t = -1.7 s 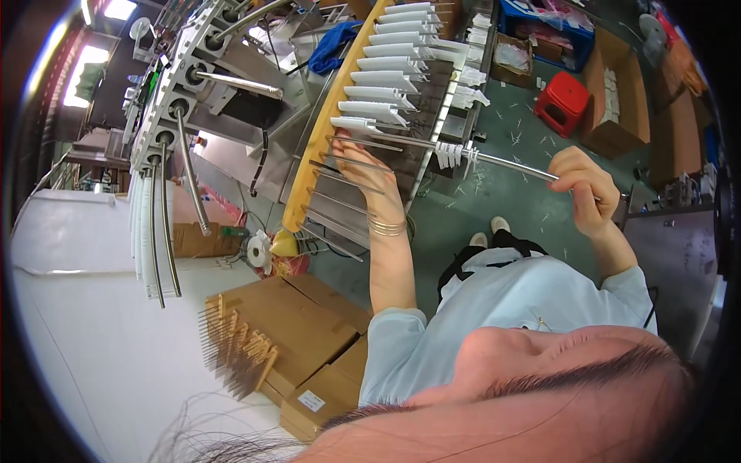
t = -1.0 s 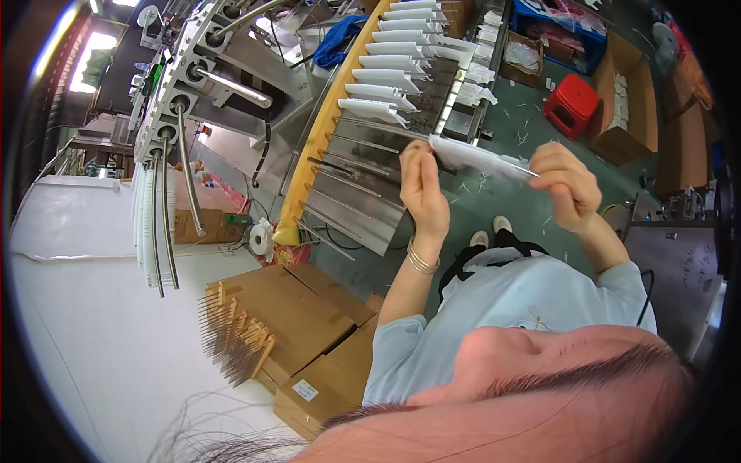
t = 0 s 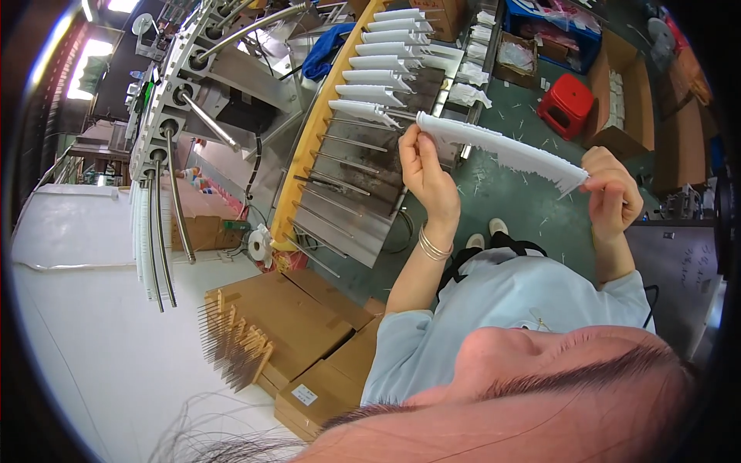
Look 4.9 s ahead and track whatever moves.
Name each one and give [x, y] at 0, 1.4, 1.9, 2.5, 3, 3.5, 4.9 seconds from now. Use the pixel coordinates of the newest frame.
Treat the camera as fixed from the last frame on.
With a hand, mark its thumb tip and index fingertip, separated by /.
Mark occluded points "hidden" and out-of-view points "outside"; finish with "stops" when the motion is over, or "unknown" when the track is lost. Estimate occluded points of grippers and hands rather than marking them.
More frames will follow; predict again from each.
long metal transfer rod: [507, 142] [531, 213] [502, 242] [463, 319] [313, 329] [271, 327] [195, 343]
bunch of white floss picks: [504, 150] [515, 211] [494, 235] [472, 301] [354, 271] [320, 279] [237, 309]
left hand: [422, 140]/[417, 125] [508, 123]/[523, 128] [448, 168]/[460, 159] [433, 387]/[431, 384] [261, 333]/[258, 326] [222, 315]/[213, 306] [172, 237]/[166, 224]
right hand: [608, 181]/[587, 182] [541, 120]/[535, 124] [460, 146]/[463, 153] [486, 215]/[480, 221] [477, 305]/[450, 289] [459, 367]/[422, 360] [216, 407]/[203, 410]

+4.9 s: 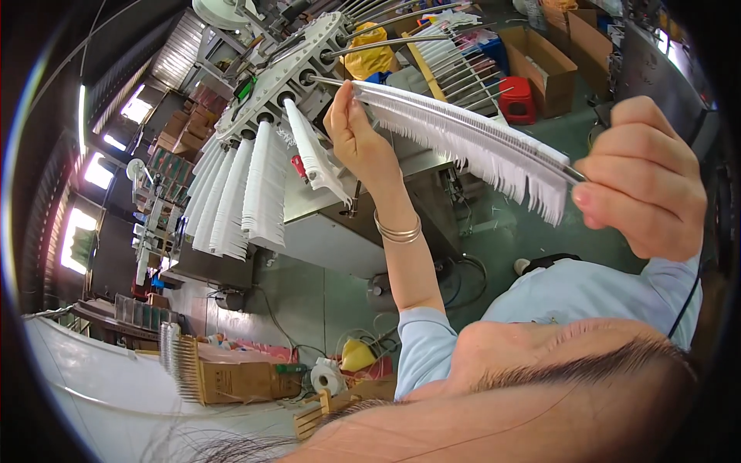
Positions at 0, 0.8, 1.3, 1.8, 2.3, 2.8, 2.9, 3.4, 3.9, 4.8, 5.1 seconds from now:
long metal transfer rod: [465, 123] [414, 116] [513, 167] [534, 170] [569, 96] [569, 90] [558, 88] [517, 54] [466, 30] [488, 45] [494, 40]
bunch of white floss picks: [465, 144] [360, 109] [356, 97] [356, 97] [356, 97] hidden hidden hidden hidden hidden hidden
left hand: [352, 102]/[349, 84] [395, 146]/[383, 141] [416, 126]/[402, 129] [438, 156]/[429, 160] [608, 95]/[587, 72] [583, 60]/[571, 47] [571, 58]/[560, 47] [503, 34]/[498, 30] [439, 41]/[433, 42] [443, 77]/[419, 87] [442, 76]/[423, 80]
right hand: [590, 210]/[597, 185] [472, 188]/[454, 132] [593, 302]/[609, 241] [651, 266]/[645, 210] [620, 80]/[612, 83] [573, 60]/[569, 60] [562, 59]/[557, 58] [501, 32]/[490, 35] [497, 20]/[486, 17] [520, 9]/[521, 20] [532, 18]/[531, 31]

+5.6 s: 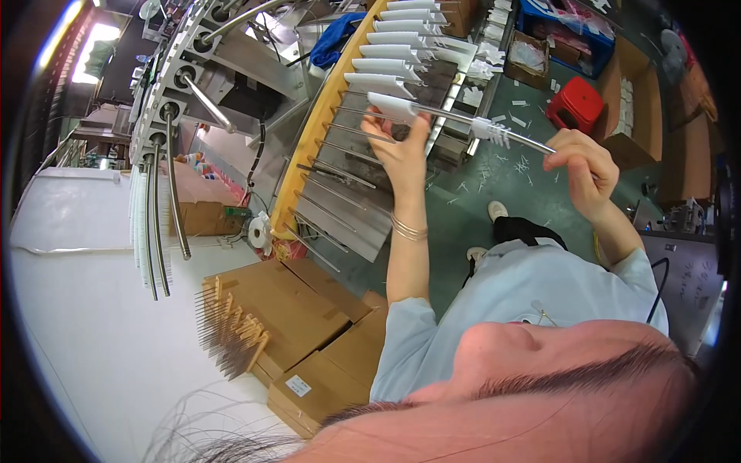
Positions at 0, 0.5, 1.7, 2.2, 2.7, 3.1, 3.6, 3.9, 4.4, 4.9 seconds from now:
long metal transfer rod: [486, 127] [506, 112] [517, 106] [503, 89] [556, 120] [518, 224] [517, 225] [538, 183] [445, 233] [291, 353]
bunch of white floss picks: [394, 109] [548, 140] [514, 112] [499, 94] [552, 125] [517, 215] [515, 221] [538, 183] [445, 227] [312, 339]
left hand: [424, 116]/[387, 104] [350, 112]/[351, 98] [436, 102]/[434, 90] [401, 90]/[392, 77] [452, 74]/[463, 73] [510, 120]/[524, 130] [507, 268]/[505, 265] [508, 291]/[506, 286] [346, 276]/[339, 261] [227, 290]/[221, 284]
right hand: [577, 158]/[556, 163] [626, 166]/[599, 169] [613, 134]/[593, 140] [593, 112]/[576, 122] [632, 217]/[617, 192] [558, 214]/[552, 203] [523, 120]/[520, 131] [543, 91]/[537, 104] [606, 158]/[586, 153] [445, 458]/[430, 428]

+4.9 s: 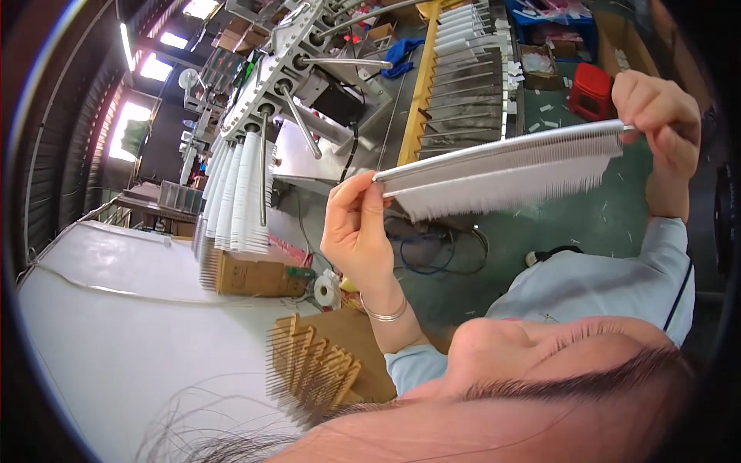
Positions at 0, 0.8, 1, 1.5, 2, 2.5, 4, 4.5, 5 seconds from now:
long metal transfer rod: [504, 148] [322, 322] [308, 313] [305, 221] [277, 215] [313, 306] [555, 156] [557, 46] [537, 42]
bunch of white floss picks: [504, 174] [369, 293] [352, 283] [345, 193] [286, 171] [280, 168] [280, 168] hidden hidden
left hand: [377, 186]/[373, 176] [288, 206]/[276, 192] [286, 199]/[276, 188] [295, 149]/[285, 129] [311, 197]/[297, 183] [327, 204]/[309, 204] [547, 92]/[542, 75] [500, 80]/[474, 80] [440, 64]/[443, 60]
right hand: [670, 146]/[640, 128] outside/[355, 459] [323, 430]/[315, 431] [314, 331]/[288, 332] [306, 250]/[287, 231] [331, 381]/[316, 356] [583, 193]/[589, 165] [620, 57]/[608, 69] [596, 42]/[591, 54]

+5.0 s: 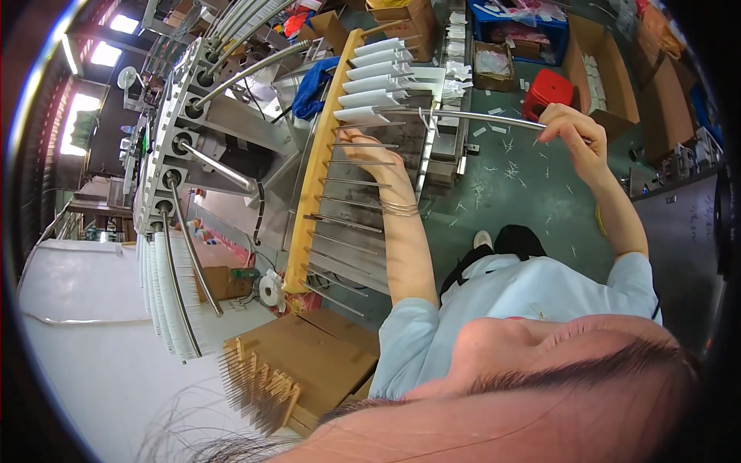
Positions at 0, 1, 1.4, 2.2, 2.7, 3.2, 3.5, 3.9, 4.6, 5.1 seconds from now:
long metal transfer rod: [472, 116] [472, 90] [497, 82] [507, 70] [542, 174] [543, 197] [523, 248] [458, 318] [327, 378] [274, 434]
bunch of white floss picks: [361, 116] [489, 103] [497, 97] [506, 82] [530, 164] [536, 184] [522, 238] [465, 326] [361, 346] [274, 433]
left hand: [345, 124]/[352, 113] [354, 124]/[354, 115] [429, 106]/[425, 96] [414, 90]/[415, 84] [493, 97]/[500, 101] [535, 188]/[522, 190] [547, 339]/[539, 339] [425, 388]/[425, 382] [229, 347]/[221, 338] [215, 300]/[202, 296]
right hand: [563, 130]/[550, 140] [554, 90]/[543, 106] [582, 83]/[567, 95] [602, 74]/[585, 87] [575, 145]/[567, 141] [484, 117]/[487, 128] [475, 148]/[480, 161] [504, 190]/[496, 200] unknown

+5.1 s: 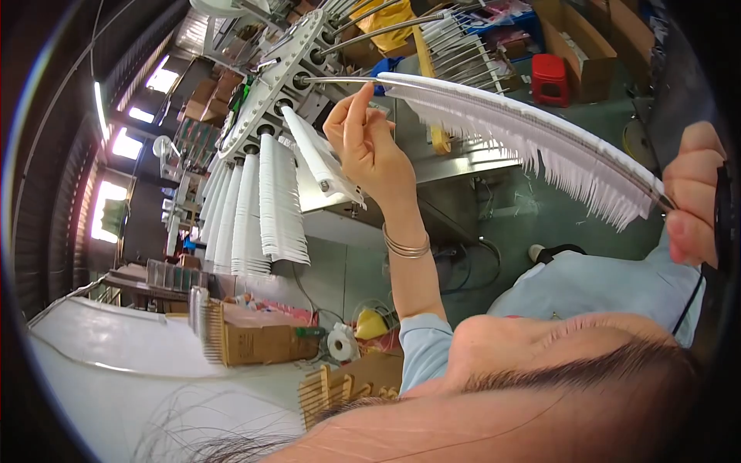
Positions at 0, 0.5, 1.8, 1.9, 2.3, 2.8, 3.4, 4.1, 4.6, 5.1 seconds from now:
long metal transfer rod: [533, 118] [453, 88] [558, 142] [558, 140] [555, 124] [559, 115] [565, 108] [563, 110] [515, 15] [490, 17]
bunch of white floss picks: [530, 139] [458, 110] [357, 99] [357, 99] [357, 99] [357, 99] [357, 99] [357, 99] hidden hidden
left hand: [377, 111]/[373, 87] [358, 114]/[346, 92] [421, 102]/[409, 110] [427, 104]/[416, 112] [415, 114]/[404, 125] [417, 108]/[411, 116] [525, 162]/[505, 159] [538, 39]/[520, 33] [493, 53]/[458, 59] [435, 54]/[423, 57]
right hand: [673, 266]/[677, 228] [595, 177]/[578, 142] [655, 315]/[656, 226] [657, 310]/[657, 222] [677, 248]/[662, 179] [688, 247]/[673, 175] [712, 192]/[688, 157] [594, 95]/[586, 70] [560, 16]/[555, 24] [528, 7]/[528, 17]

